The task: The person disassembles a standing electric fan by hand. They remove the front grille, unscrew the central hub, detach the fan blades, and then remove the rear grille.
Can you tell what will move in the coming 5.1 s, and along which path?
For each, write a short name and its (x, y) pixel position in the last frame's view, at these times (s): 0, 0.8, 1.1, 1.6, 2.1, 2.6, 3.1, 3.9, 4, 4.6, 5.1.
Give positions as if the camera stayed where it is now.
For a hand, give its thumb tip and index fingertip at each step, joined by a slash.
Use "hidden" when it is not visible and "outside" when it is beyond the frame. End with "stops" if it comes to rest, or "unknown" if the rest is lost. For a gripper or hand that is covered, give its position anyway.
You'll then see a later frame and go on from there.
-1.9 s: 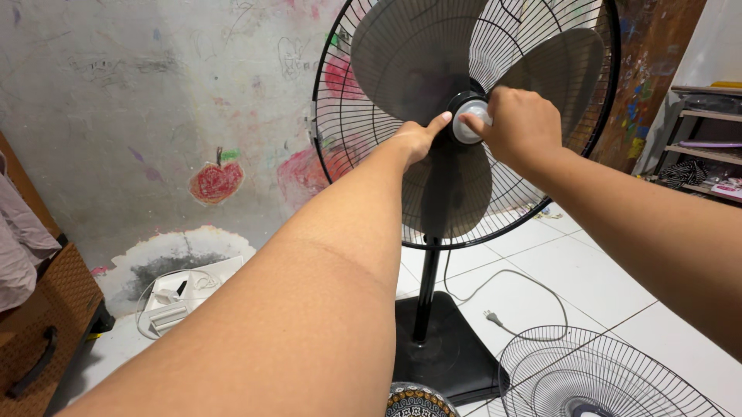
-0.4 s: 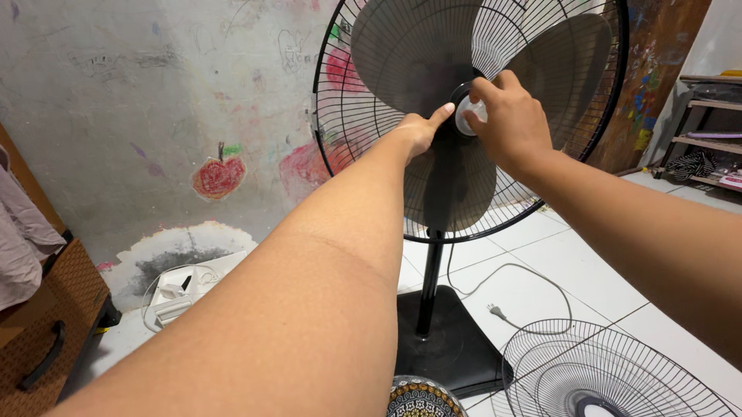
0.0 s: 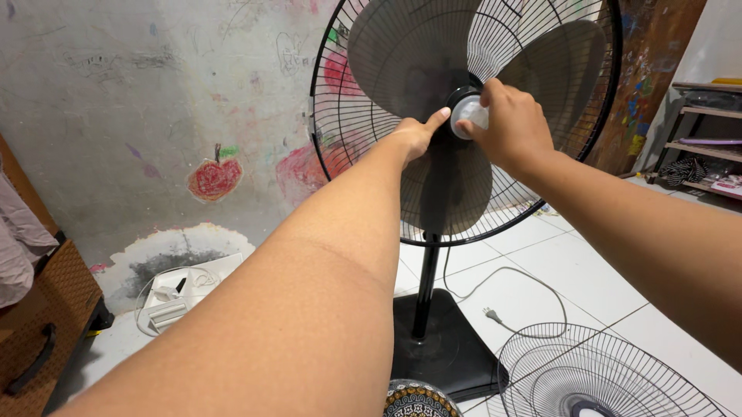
white plastic hub cap: (468, 117) (471, 117) (472, 115) (483, 132) (535, 173) (689, 292) outside outside outside outside hidden
left hand: (448, 108)/(420, 134) (448, 109)/(421, 136) (451, 107)/(423, 134) (436, 134)/(407, 125) (518, 172)/(529, 193) (676, 289)/(660, 284) outside outside outside outside (668, 352)/(666, 354)
right hand: (461, 126)/(486, 104) (463, 120)/(496, 119) (466, 123)/(494, 117) (483, 140)/(495, 128) (546, 193)/(550, 175) (729, 302)/(712, 291) outside outside outside outside outside

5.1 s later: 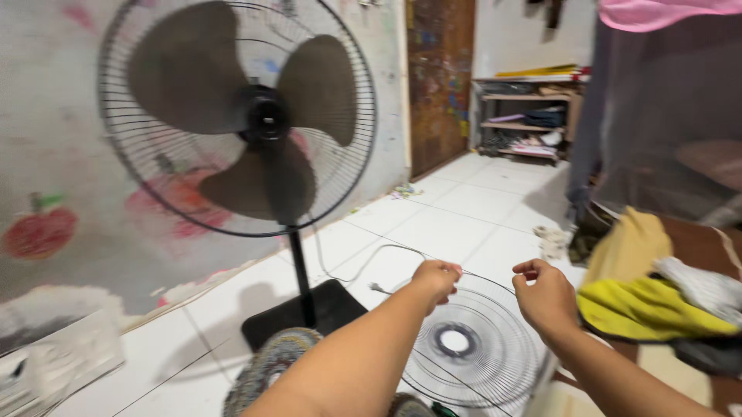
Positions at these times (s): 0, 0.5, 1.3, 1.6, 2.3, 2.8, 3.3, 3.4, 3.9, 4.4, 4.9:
left hand: (461, 272)/(462, 275) (291, 185)/(293, 186) (253, 139)/(231, 151) (252, 115)/(242, 137) (261, 122)/(253, 149) (255, 124)/(246, 134) (255, 124)/(250, 140) (252, 122)/(246, 135) (252, 118)/(245, 129) (258, 138)/(266, 155) (263, 137)/(270, 144)
right hand: (519, 278)/(518, 273) (388, 193)/(388, 195) (289, 130)/(299, 146) (283, 109)/(290, 138) (274, 123)/(307, 146) (263, 125)/(295, 141) (261, 123)/(295, 136) (262, 125)/(294, 137) (267, 124)/(313, 132) (247, 131)/(265, 92) (256, 142)/(261, 94)

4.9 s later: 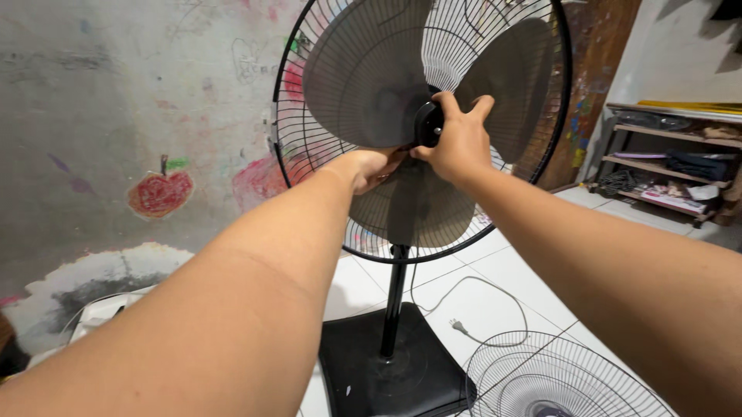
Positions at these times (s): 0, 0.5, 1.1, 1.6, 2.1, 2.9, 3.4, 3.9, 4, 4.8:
left hand: (403, 142)/(408, 152) (415, 140)/(409, 150) (414, 135)/(415, 142) (396, 124)/(401, 129) (294, 95)/(249, 51) (283, 122)/(278, 109) (285, 118)/(226, 82) (419, 131)/(388, 104) (424, 130)/(397, 100) (425, 138)/(401, 114)
right hand: (416, 154)/(438, 100) (423, 156)/(441, 103) (424, 156)/(436, 101) (412, 142)/(452, 101) (414, 154)/(442, 102) (409, 123)/(456, 140) (433, 104)/(445, 146) (446, 99)/(448, 162) (443, 102)/(456, 146) (429, 138)/(444, 132)

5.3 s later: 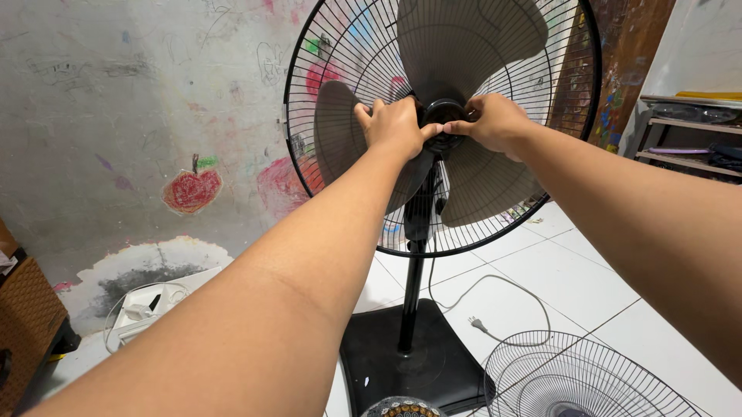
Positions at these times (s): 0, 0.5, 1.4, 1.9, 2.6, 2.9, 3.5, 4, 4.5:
dark three-blade fan propeller: (443, 123) (444, 123) (452, 127) (455, 126) (454, 123) (465, 122) (464, 119) (469, 117) (470, 116)
left hand: (442, 131)/(412, 120) (442, 124)/(412, 117) (428, 122)/(424, 127) (430, 115)/(429, 124) (433, 129)/(424, 133) (429, 144)/(438, 135) (432, 132)/(445, 137) (380, 128)/(378, 117) (286, 122)/(289, 121)
right hand: (445, 132)/(468, 118) (446, 132)/(468, 122) (456, 134)/(469, 110) (457, 130)/(473, 109) (457, 129)/(473, 99) (459, 136)/(483, 99) (450, 149)/(469, 96) (453, 149)/(473, 93) (457, 148)/(477, 94)

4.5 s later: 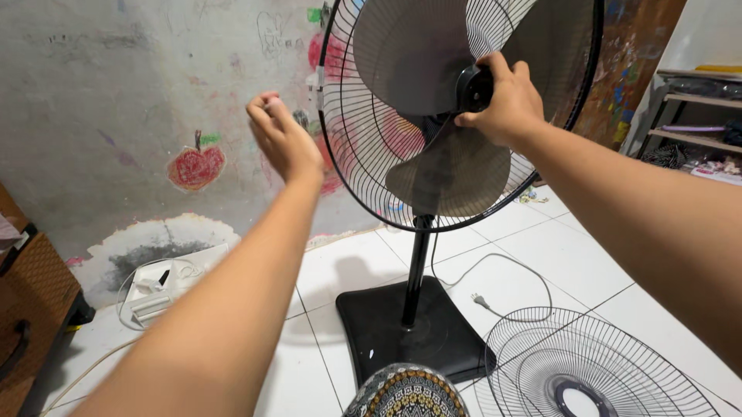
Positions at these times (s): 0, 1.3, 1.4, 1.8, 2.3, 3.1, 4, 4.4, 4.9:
dark three-blade fan propeller: (475, 91) (500, 92) (498, 94) (495, 98) (502, 95) (507, 95) (502, 98) stops
black standing fan with rear grille: (425, 202) (424, 193) (424, 195) (433, 200) (433, 200) (426, 148) (454, 213) (459, 219) (428, 213)
left hand: (284, 101)/(287, 99) (402, 103)/(429, 114) (393, 96)/(419, 112) (451, 55)/(426, 17) (491, 106)/(476, 92) (477, 112)/(472, 95) (468, 92)/(472, 92) (468, 87)/(467, 81) (450, 103)/(460, 91)
right hand: (462, 126)/(483, 67) (496, 118)/(500, 62) (496, 115)/(500, 72) (491, 109)/(495, 74) (497, 111)/(501, 76) (497, 113)/(501, 76) (495, 119)/(503, 76) (501, 116)/(510, 79) (485, 106)/(504, 92)

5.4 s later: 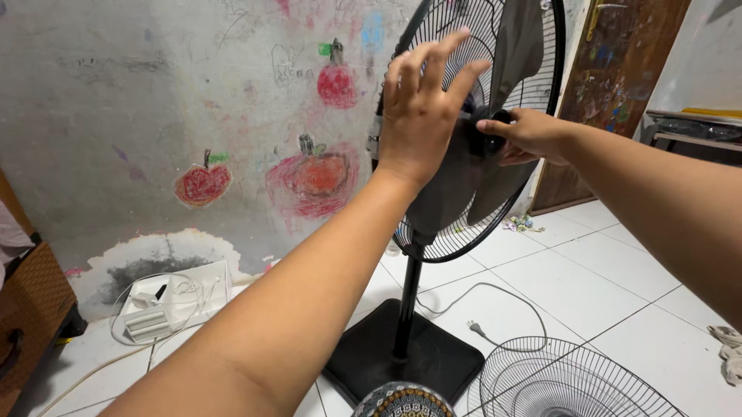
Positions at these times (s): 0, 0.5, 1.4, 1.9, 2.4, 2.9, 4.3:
dark three-blade fan propeller: (489, 131) (468, 133) (442, 128) (430, 126) (423, 129) (424, 134) (434, 133)
left hand: (441, 90)/(481, 56) (360, 74)/(361, 17) (346, 169)/(297, 130) (326, 152)/(289, 111) (361, 175)/(343, 175) (405, 169)/(414, 168) (423, 137)/(402, 120)
right hand: (479, 125)/(495, 137) (453, 122)/(492, 147) (426, 130)/(478, 135) (434, 150)/(455, 144) (436, 148)/(466, 133) (424, 160)/(421, 114) (568, 130)/(596, 128)

